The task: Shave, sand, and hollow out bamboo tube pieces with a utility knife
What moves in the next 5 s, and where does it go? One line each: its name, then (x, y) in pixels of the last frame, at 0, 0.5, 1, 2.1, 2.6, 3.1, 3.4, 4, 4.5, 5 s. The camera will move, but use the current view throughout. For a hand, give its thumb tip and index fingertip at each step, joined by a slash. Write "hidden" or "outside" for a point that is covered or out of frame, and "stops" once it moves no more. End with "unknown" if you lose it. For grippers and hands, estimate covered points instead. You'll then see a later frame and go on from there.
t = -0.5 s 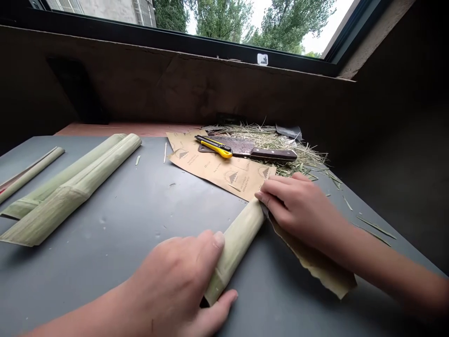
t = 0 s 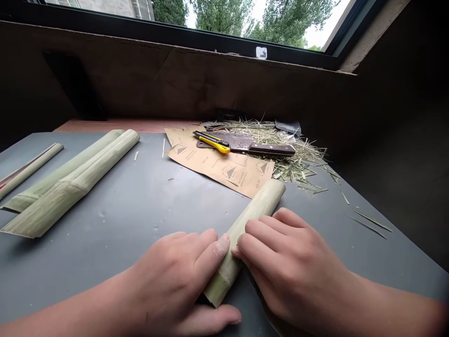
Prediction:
pale green bamboo piece: (246, 232) (242, 240) (247, 244) (252, 243) (253, 254) (255, 266) (246, 231) (168, 188) (213, 238) (217, 245)
torn piece of sandpaper: (275, 318) (312, 269) (284, 334) hidden (297, 325) (327, 310) (412, 221) (379, 209) (325, 284) (293, 295)
left hand: (241, 313)/(228, 257) (238, 308)/(220, 281) (228, 328)/(224, 331) outside unknown
right hand: (250, 230)/(259, 248) (254, 215)/(267, 234) (246, 242)/(261, 264) (243, 252)/(260, 273) (251, 257)/(269, 284) (255, 225)/(276, 247) (336, 138)/(338, 153) (306, 149)/(317, 166) (260, 207)/(268, 222) (254, 223)/(254, 235)

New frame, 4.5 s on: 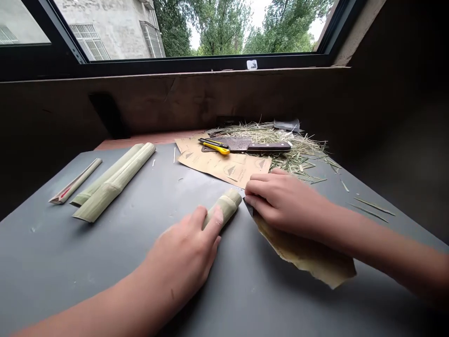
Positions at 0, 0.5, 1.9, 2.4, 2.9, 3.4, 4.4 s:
pale green bamboo piece: (214, 220) (216, 225) (206, 216) (192, 199) (181, 190) (173, 184) (173, 181)
torn piece of sandpaper: (303, 249) (273, 255) (253, 225) (243, 214) (226, 206) (215, 202) (232, 173)
left hand: (213, 238)/(222, 215) (205, 247)/(226, 219) (207, 233)/(198, 203) (189, 206)/(181, 216) (181, 200)/(176, 199) (176, 190)/(166, 191) (159, 136)/(160, 144)
right hand: (250, 193)/(258, 205) (244, 205)/(246, 215) (224, 193)/(226, 199) (215, 185)/(218, 192) (201, 177)/(204, 183) (191, 168)/(194, 174) (207, 133)/(210, 142)

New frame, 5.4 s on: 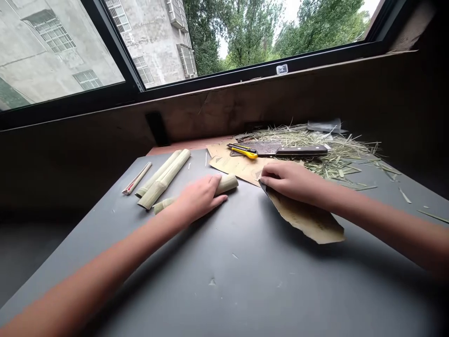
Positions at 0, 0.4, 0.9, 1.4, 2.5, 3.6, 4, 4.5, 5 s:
pale green bamboo piece: (198, 194) (239, 181) (227, 213) (234, 209) (231, 206) (235, 206) (233, 206) (227, 207) (212, 206)
torn piece of sandpaper: (305, 215) (276, 211) (278, 211) (248, 275) (251, 279) (247, 295) (245, 299) (262, 246) (339, 180)
left hand: (224, 196)/(220, 180) (249, 189)/(240, 185) (212, 245)/(202, 238) (214, 258)/(206, 242) (212, 247)/(207, 238) (210, 253)/(209, 227) (208, 252)/(206, 227) (203, 244)/(210, 218) (216, 220)/(236, 205)
right hand: (262, 179)/(267, 186) (259, 170)/(262, 177) (253, 175)/(256, 182) (219, 231)/(221, 237) (218, 237)/(219, 244) (217, 240)/(223, 250) (215, 243)/(219, 252) (223, 203)/(230, 212) (301, 152)/(309, 158)

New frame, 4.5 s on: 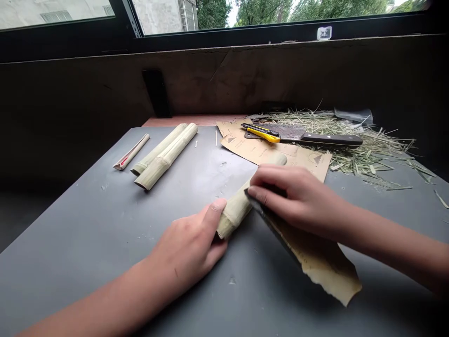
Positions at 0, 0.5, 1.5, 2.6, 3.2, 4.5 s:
pale green bamboo piece: (248, 195) (228, 192) (245, 218) (216, 217) (219, 215) (232, 205)
torn piece of sandpaper: (316, 251) (382, 175) (348, 191) (340, 260) (334, 234) (317, 178)
left hand: (216, 235)/(224, 205) (233, 208)/(256, 192) (248, 226)/(255, 203) (245, 221)/(253, 199) (242, 218)/(248, 196) (237, 210)/(234, 189)
right hand: (253, 190)/(261, 202) (341, 138)/(349, 146) (313, 173)/(323, 178) (283, 194)/(287, 205) (289, 191)/(294, 197) (277, 196)/(263, 187)

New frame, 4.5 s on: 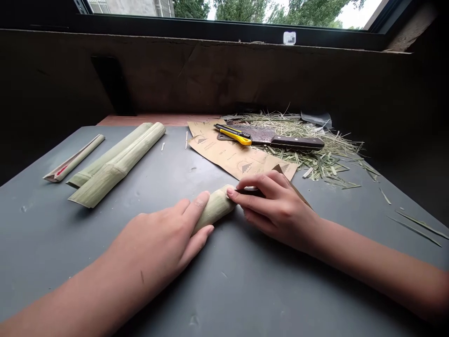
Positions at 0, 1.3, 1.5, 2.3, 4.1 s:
pale green bamboo piece: (200, 220) (196, 223) (196, 221) (180, 231) (185, 236)
torn piece of sandpaper: (284, 187) (265, 206) (270, 203) (275, 214) (275, 229)
left hand: (204, 227)/(203, 199) (202, 229)/(205, 208) (200, 230)/(206, 207) (199, 232)/(207, 207) (188, 242)/(207, 216)
right hand: (246, 207)/(232, 198) (249, 211)/(230, 209) (251, 207)/(234, 205) (251, 215)/(231, 213) (253, 220)/(228, 222)

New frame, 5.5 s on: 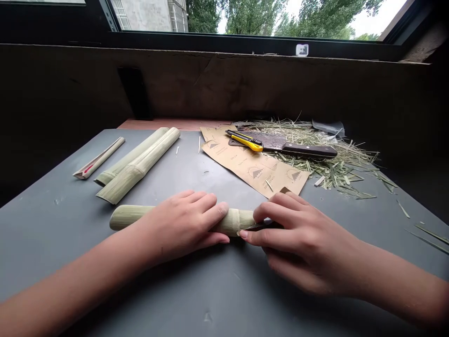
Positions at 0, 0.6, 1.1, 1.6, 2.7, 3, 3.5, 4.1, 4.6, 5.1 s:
pale green bamboo piece: (184, 220) (187, 223) (189, 234) (186, 236) (187, 238) (185, 239) stops
torn piece of sandpaper: (277, 225) (287, 233) (292, 245) (300, 262) (295, 271) (297, 271) (283, 260) (291, 258) (295, 271) (292, 248)
left hand: (228, 238)/(220, 217) (230, 245)/(227, 223) (225, 248)/(233, 239) (227, 255)/(230, 243) (228, 262)/(229, 246) (225, 260)/(226, 249) (227, 260)/(224, 251) (226, 260)/(224, 251) stops
right hand: (266, 240)/(244, 241) (271, 232)/(246, 236) (272, 248)/(254, 253) (289, 266)/(260, 275) (281, 262)/(259, 274) (281, 261)/(257, 272) (274, 261)/(250, 272) (278, 258)/(255, 267) (284, 268)/(258, 275) (276, 264)/(261, 268)

